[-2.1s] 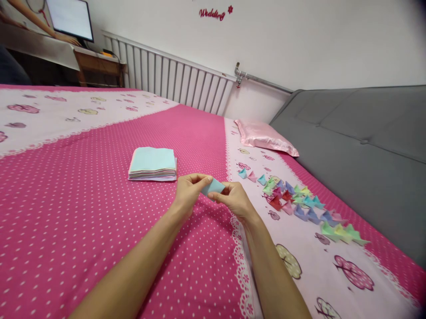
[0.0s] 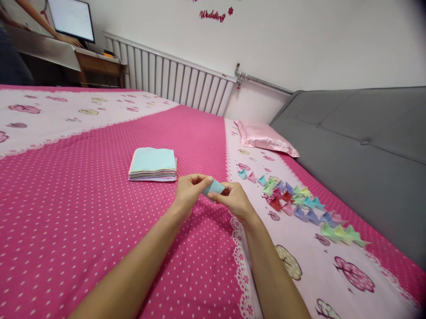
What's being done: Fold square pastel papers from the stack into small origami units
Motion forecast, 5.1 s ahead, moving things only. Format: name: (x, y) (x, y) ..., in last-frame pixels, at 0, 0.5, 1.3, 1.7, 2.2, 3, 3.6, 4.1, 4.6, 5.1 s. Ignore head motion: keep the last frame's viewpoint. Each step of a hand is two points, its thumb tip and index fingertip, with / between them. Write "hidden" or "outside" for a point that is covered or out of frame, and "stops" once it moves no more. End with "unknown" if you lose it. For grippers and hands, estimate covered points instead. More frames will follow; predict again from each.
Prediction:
light blue folded origami paper: (214, 187) (214, 188) (209, 190) (209, 191) (211, 193) (214, 193) (215, 196) (213, 190) (214, 194) (221, 188)
left hand: (213, 178)/(213, 182) (215, 177)/(213, 182) (210, 176)/(209, 182) (210, 177)/(210, 183) (213, 180)/(210, 187) (214, 181)/(212, 188) (220, 183)/(217, 187) (214, 176)/(213, 183) (220, 181)/(218, 187) (221, 186)/(220, 195)
right hand: (209, 194)/(215, 198) (209, 195)/(215, 199) (217, 200)/(209, 186) (217, 201)/(210, 188) (216, 200)/(208, 192) (212, 190)/(218, 189) (213, 189)/(221, 186) (219, 183)/(218, 189) (216, 187)/(217, 190) (222, 182)/(222, 185)

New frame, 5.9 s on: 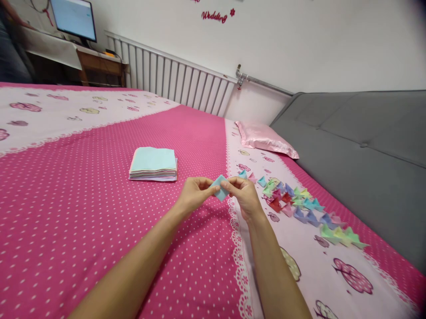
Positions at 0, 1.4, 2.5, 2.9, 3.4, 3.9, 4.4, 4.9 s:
light blue folded origami paper: (220, 188) (218, 184) (217, 178) (217, 178) (216, 178) (218, 179) (220, 189) (220, 185)
left hand: (222, 187)/(220, 191) (223, 184)/(220, 184) (217, 183)/(214, 179) (220, 180)/(213, 182) (219, 180)/(212, 179) (219, 181)/(220, 178) (221, 187)/(223, 189) (225, 188)/(223, 190)

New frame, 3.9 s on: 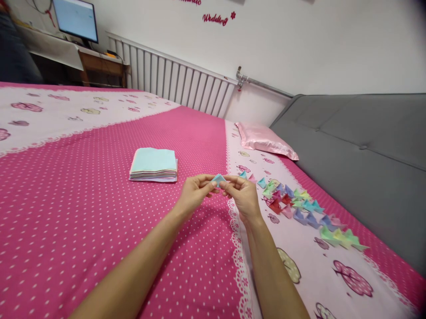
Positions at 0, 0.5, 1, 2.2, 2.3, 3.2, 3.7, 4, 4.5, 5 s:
light blue folded origami paper: (218, 181) (220, 191) (220, 186) (218, 179) (216, 179) (213, 180) (214, 184) (214, 186) (214, 188) (216, 184)
left hand: (220, 182)/(220, 179) (221, 188)/(223, 191) (225, 190)/(223, 191) (220, 181)/(215, 173) (223, 184)/(219, 170) (220, 184)/(225, 182) (219, 186)/(222, 189) (217, 185)/(222, 189) (216, 191)/(220, 179) (217, 187)/(217, 173)
right hand: (221, 182)/(223, 178) (221, 183)/(221, 185) (225, 180)/(225, 182) (223, 181)/(223, 174) (222, 181)/(221, 175) (216, 188)/(214, 180) stops

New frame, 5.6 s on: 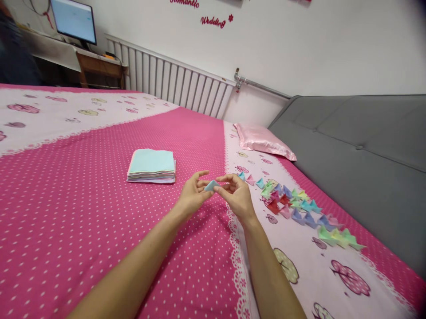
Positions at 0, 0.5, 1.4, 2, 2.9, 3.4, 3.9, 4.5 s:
light blue folded origami paper: (211, 186) (216, 186) (218, 188) (211, 189) (206, 210) (184, 303) outside outside
left hand: (218, 191)/(210, 173) (221, 192)/(217, 200) (220, 196)/(217, 201) (210, 195)/(209, 193) (210, 217)/(206, 219) outside/(186, 315) outside outside
right hand: (216, 187)/(218, 180) (219, 183)/(217, 185) (221, 180)/(224, 189) (215, 189)/(212, 183) (207, 209)/(205, 208) (191, 297)/(188, 289) outside outside

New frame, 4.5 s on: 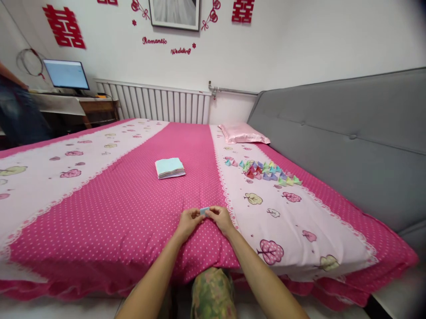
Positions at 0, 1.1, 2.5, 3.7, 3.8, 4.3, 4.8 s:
light blue folded origami paper: (204, 212) (211, 183) (207, 188) stops
left hand: (207, 216)/(205, 217) (214, 186)/(213, 190) (207, 187)/(207, 189) stops
right hand: (206, 211)/(205, 211) (211, 180)/(211, 183) (210, 186)/(208, 183) (210, 186)/(209, 186) stops

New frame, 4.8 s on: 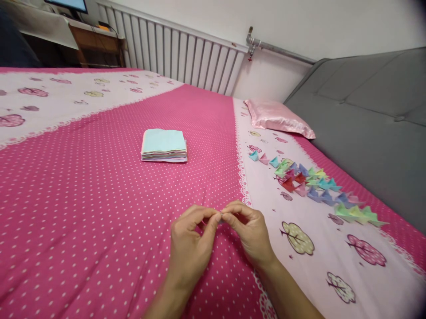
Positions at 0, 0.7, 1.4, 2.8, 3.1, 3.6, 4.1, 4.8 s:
light blue folded origami paper: (221, 215) (218, 213) (223, 211) (222, 217) (228, 211) (223, 215) (214, 217) (212, 218)
left hand: (219, 216)/(224, 213) (223, 216)/(218, 205) (222, 216)/(224, 214) (217, 212)/(223, 206) (214, 214)/(219, 198) (219, 216)/(224, 209) (216, 218)/(222, 216) (212, 220)/(219, 217)
right hand: (223, 214)/(222, 214) (226, 210)/(225, 209) (229, 212)/(227, 208) (227, 211)/(225, 209) (232, 204)/(230, 201) (226, 207)/(219, 211) (222, 217)/(216, 216) (221, 219)/(217, 219)

